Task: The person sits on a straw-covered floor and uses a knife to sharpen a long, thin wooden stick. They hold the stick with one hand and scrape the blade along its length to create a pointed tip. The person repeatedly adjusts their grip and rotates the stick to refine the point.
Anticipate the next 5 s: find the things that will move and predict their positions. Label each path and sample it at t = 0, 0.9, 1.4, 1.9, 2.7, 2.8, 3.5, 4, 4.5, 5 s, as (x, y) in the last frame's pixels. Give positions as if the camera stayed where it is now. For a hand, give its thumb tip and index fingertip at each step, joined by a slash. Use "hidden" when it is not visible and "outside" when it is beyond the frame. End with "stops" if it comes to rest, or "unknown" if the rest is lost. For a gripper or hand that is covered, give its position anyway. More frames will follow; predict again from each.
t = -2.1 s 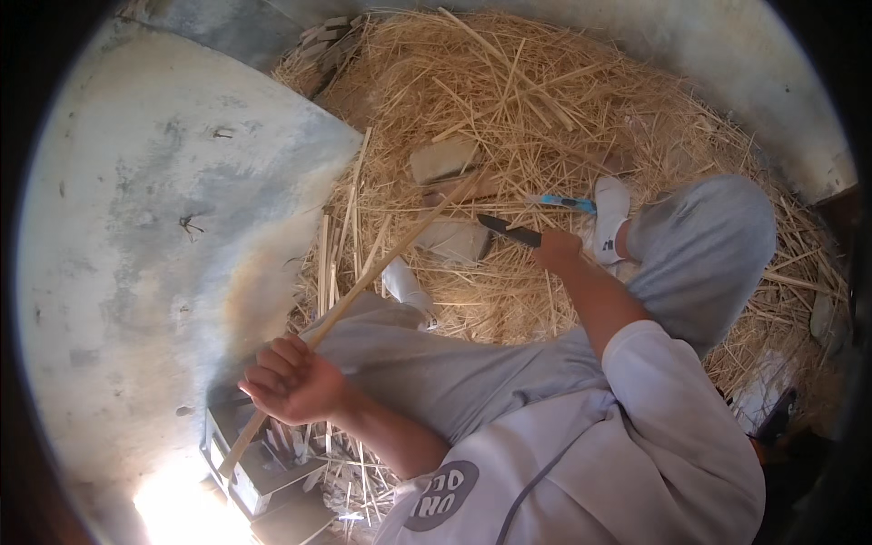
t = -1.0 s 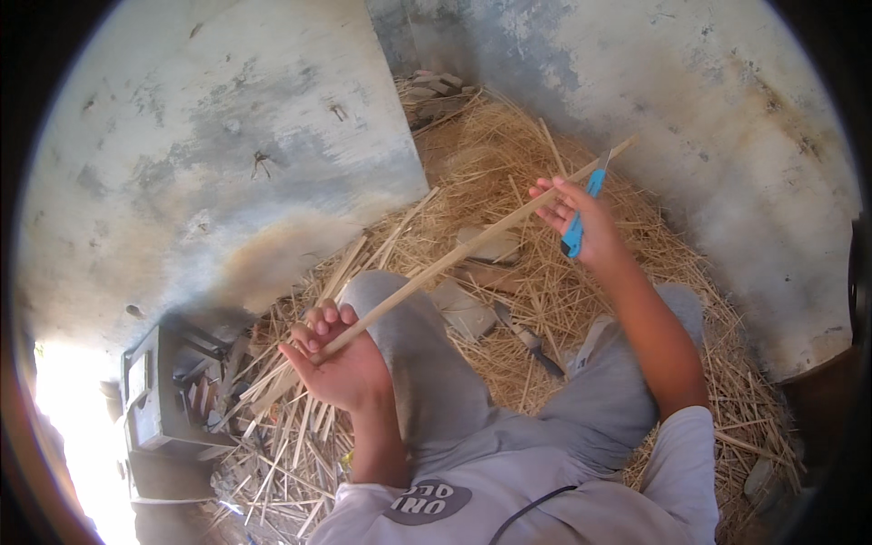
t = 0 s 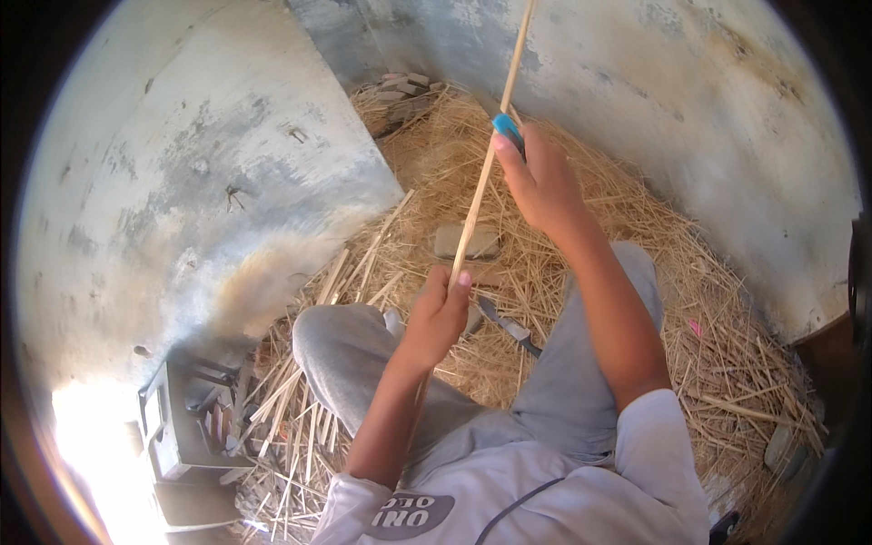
long thin wooden stick: (474, 211) (437, 214) (514, 255) (449, 229) (464, 274) (458, 267) (472, 262) (455, 250) (454, 258) (454, 269)
blue utility knife: (510, 131) (463, 246) (590, 154) (479, 263) (502, 238) (495, 240) (505, 221) (477, 270) (493, 208) (506, 232)
left hand: (465, 275)/(461, 292) (436, 267)/(447, 282) (502, 302)/(500, 308) (457, 287)/(448, 291) (462, 301)/(460, 300) (460, 302)/(456, 301) (466, 308)/(467, 307) (451, 303)/(450, 300) (441, 323)/(440, 317) (422, 386)/(423, 379)
right hand: (494, 148)/(517, 162) (462, 260)/(487, 246) (598, 115)/(582, 151) (473, 279)/(501, 272) (496, 252)/(525, 249) (492, 252)/(521, 252) (498, 236)/(524, 230) (475, 273)/(499, 259) (495, 209)/(519, 214) (511, 235)/(529, 247)

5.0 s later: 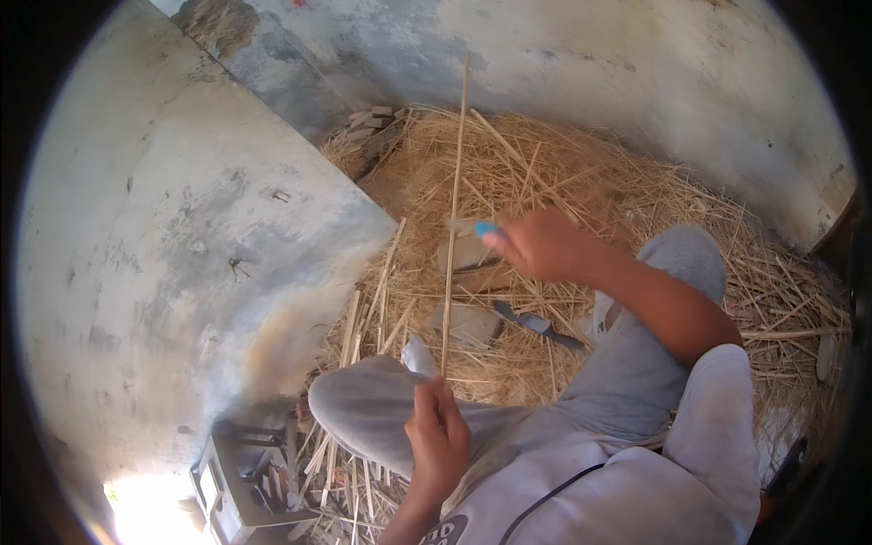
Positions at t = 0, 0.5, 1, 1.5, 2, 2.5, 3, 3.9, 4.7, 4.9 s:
long thin wooden stick: (448, 279) (499, 267) (506, 254) (534, 274) (562, 268) (510, 277) (536, 257) (537, 258) (513, 281) (517, 286)
blue utility knife: (486, 230) (534, 141) (545, 165) (630, 93) (658, 113) (548, 257) (577, 206) (602, 137) (588, 122) (597, 93)
left hand: (446, 395)/(445, 389) (477, 416)/(473, 401) (476, 431)/(464, 417) (443, 457)/(441, 447) (441, 472)/(443, 460) (479, 381)/(478, 363) (496, 386)/(495, 364) (482, 424)/(482, 418) (433, 477)/(433, 467) (426, 482)/(426, 476)
right hand: (492, 232)/(515, 238) (533, 147)/(555, 164) (551, 163)/(573, 172) (625, 104)/(641, 120) (651, 120)/(667, 139) (557, 258)/(580, 255) (573, 233)/(596, 232) (594, 168)/(618, 174) (590, 132)/(610, 135) (589, 117)/(610, 123)

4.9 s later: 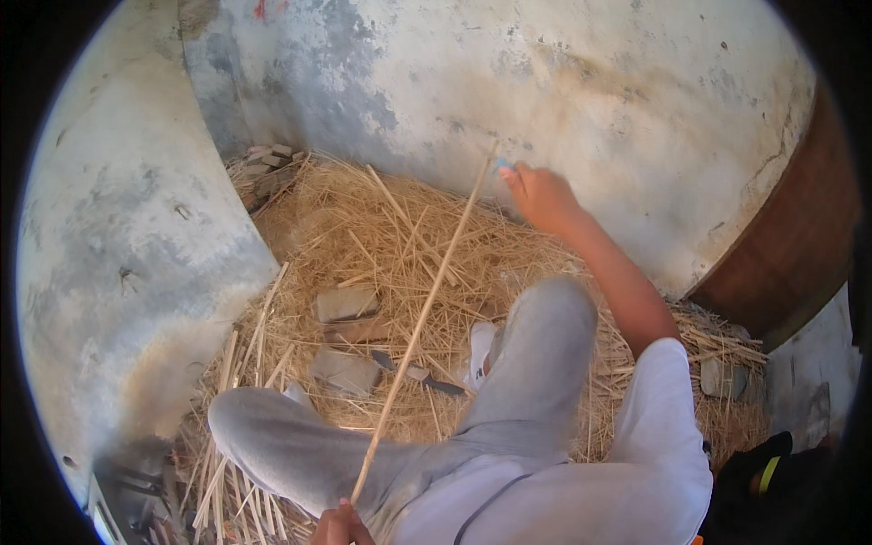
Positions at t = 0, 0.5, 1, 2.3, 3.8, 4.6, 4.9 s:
long thin wooden stick: (420, 323) (373, 313) (384, 312) (386, 305) (396, 323) stops
blue utility knife: (504, 165) (492, 187) (411, 301) (440, 214) (448, 252) (435, 245) (427, 261)
left hand: (350, 517)/(350, 511) (367, 498)/(372, 496) (397, 454)/(396, 455) (356, 489)/(350, 482) (360, 508)/(352, 504) stops
right hand: (494, 184)/(508, 191) (488, 202)/(491, 214) (412, 330)/(431, 319) (433, 234)/(451, 236) (457, 244)/(472, 246) (440, 260)/(461, 257) (434, 261)/(457, 258)

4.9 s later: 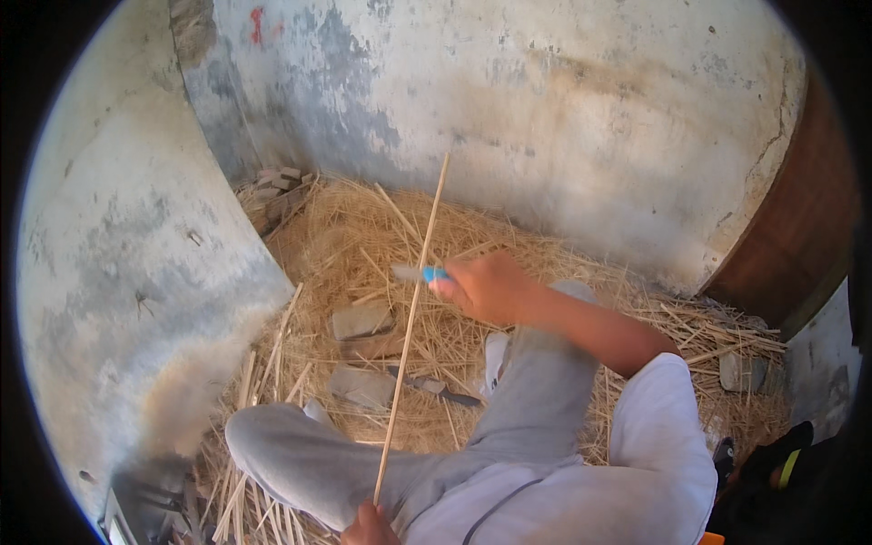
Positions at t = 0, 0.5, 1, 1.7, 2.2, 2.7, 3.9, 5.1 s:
long thin wooden stick: (407, 334) (409, 336) (458, 346) (424, 319) (397, 332) (374, 312) (423, 299) (408, 302)
blue utility knife: (436, 275) (434, 263) (536, 161) (497, 199) (473, 193) (467, 194) (507, 170) (451, 186)
left hand: (382, 519)/(376, 513) (391, 514)/(388, 514) (377, 516)/(383, 524) (379, 498)/(369, 500) (365, 515)/(355, 504) (374, 441)/(374, 447) (400, 373)/(403, 380) (399, 361)/(398, 365)
right hand: (442, 275)/(465, 270) (443, 261)/(465, 256) (517, 172)/(527, 183) (500, 205)/(502, 222) (486, 194)/(499, 204) (471, 196)/(481, 227) (507, 175)/(503, 205) (452, 185)/(469, 212)

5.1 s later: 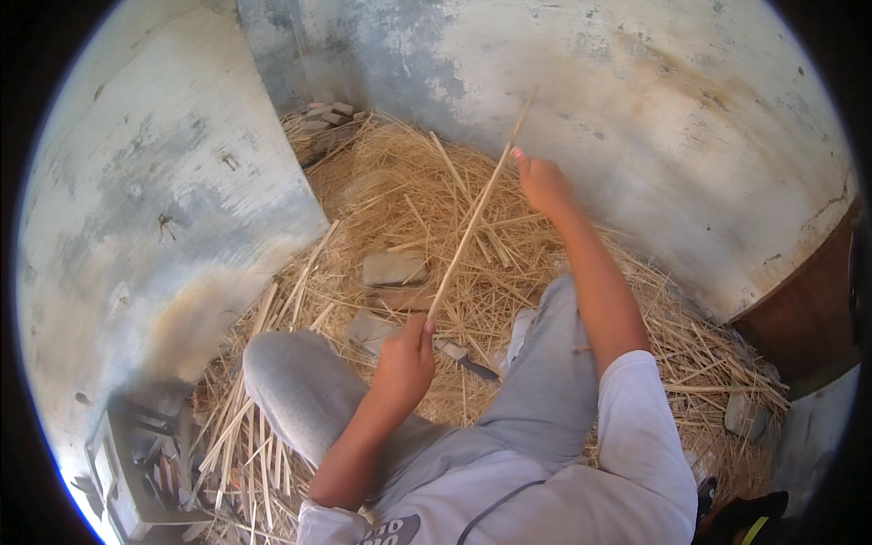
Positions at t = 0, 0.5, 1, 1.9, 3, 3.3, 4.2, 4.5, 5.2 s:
long thin wooden stick: (454, 266) (423, 276) (294, 245) (365, 311) (364, 296) (375, 298) (402, 306) (394, 309) (435, 305)
blue utility knife: (518, 151) (532, 210) (429, 265) (464, 211) (404, 238) (396, 265) (444, 188) (413, 241) (509, 149)
left hand: (432, 327)/(430, 331) (410, 313)/(421, 323) (318, 268)/(332, 261) (360, 335)/(344, 320) (369, 298)/(374, 314) (378, 296)/(383, 313) (397, 323)/(404, 341) (393, 329)/(400, 352) (423, 332)/(421, 358)
right hand: (520, 150)/(531, 182) (518, 154)/(517, 193) (404, 298)/(432, 287) (466, 239)/(490, 226) (402, 250)/(421, 245) (395, 275)/(415, 267) (441, 198)/(460, 208) (416, 247)/(437, 248) (505, 155)/(520, 162)

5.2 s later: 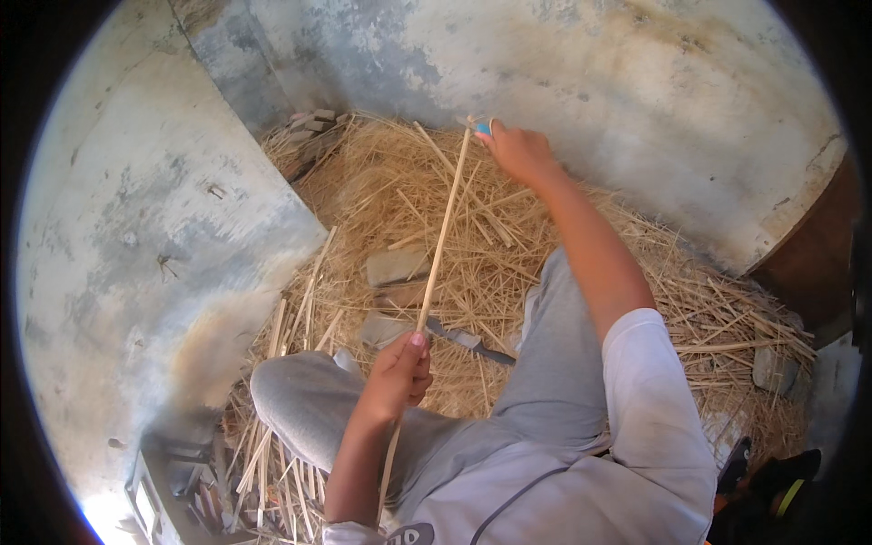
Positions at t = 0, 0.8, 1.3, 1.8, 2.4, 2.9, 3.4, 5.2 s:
long thin wooden stick: (426, 302) (398, 315) (404, 316) (406, 324) (411, 319) (431, 303) (439, 298) (396, 316)
blue utility knife: (484, 128) (411, 258) (422, 241) (435, 219) (443, 212) (477, 162) (502, 145) (411, 262)
left hand: (419, 332)/(421, 358) (397, 311)/(408, 322) (405, 320)/(410, 339) (403, 337)/(409, 356) (409, 340)/(414, 360) (419, 354)/(423, 373) (417, 364)/(423, 383) (395, 344)/(410, 361)
right hand: (480, 135)/(499, 138) (412, 267)/(442, 269) (419, 253)/(454, 262) (432, 237)/(462, 247) (440, 230)/(469, 243) (467, 177)/(494, 198) (493, 153)/(521, 182) (415, 274)/(438, 259)

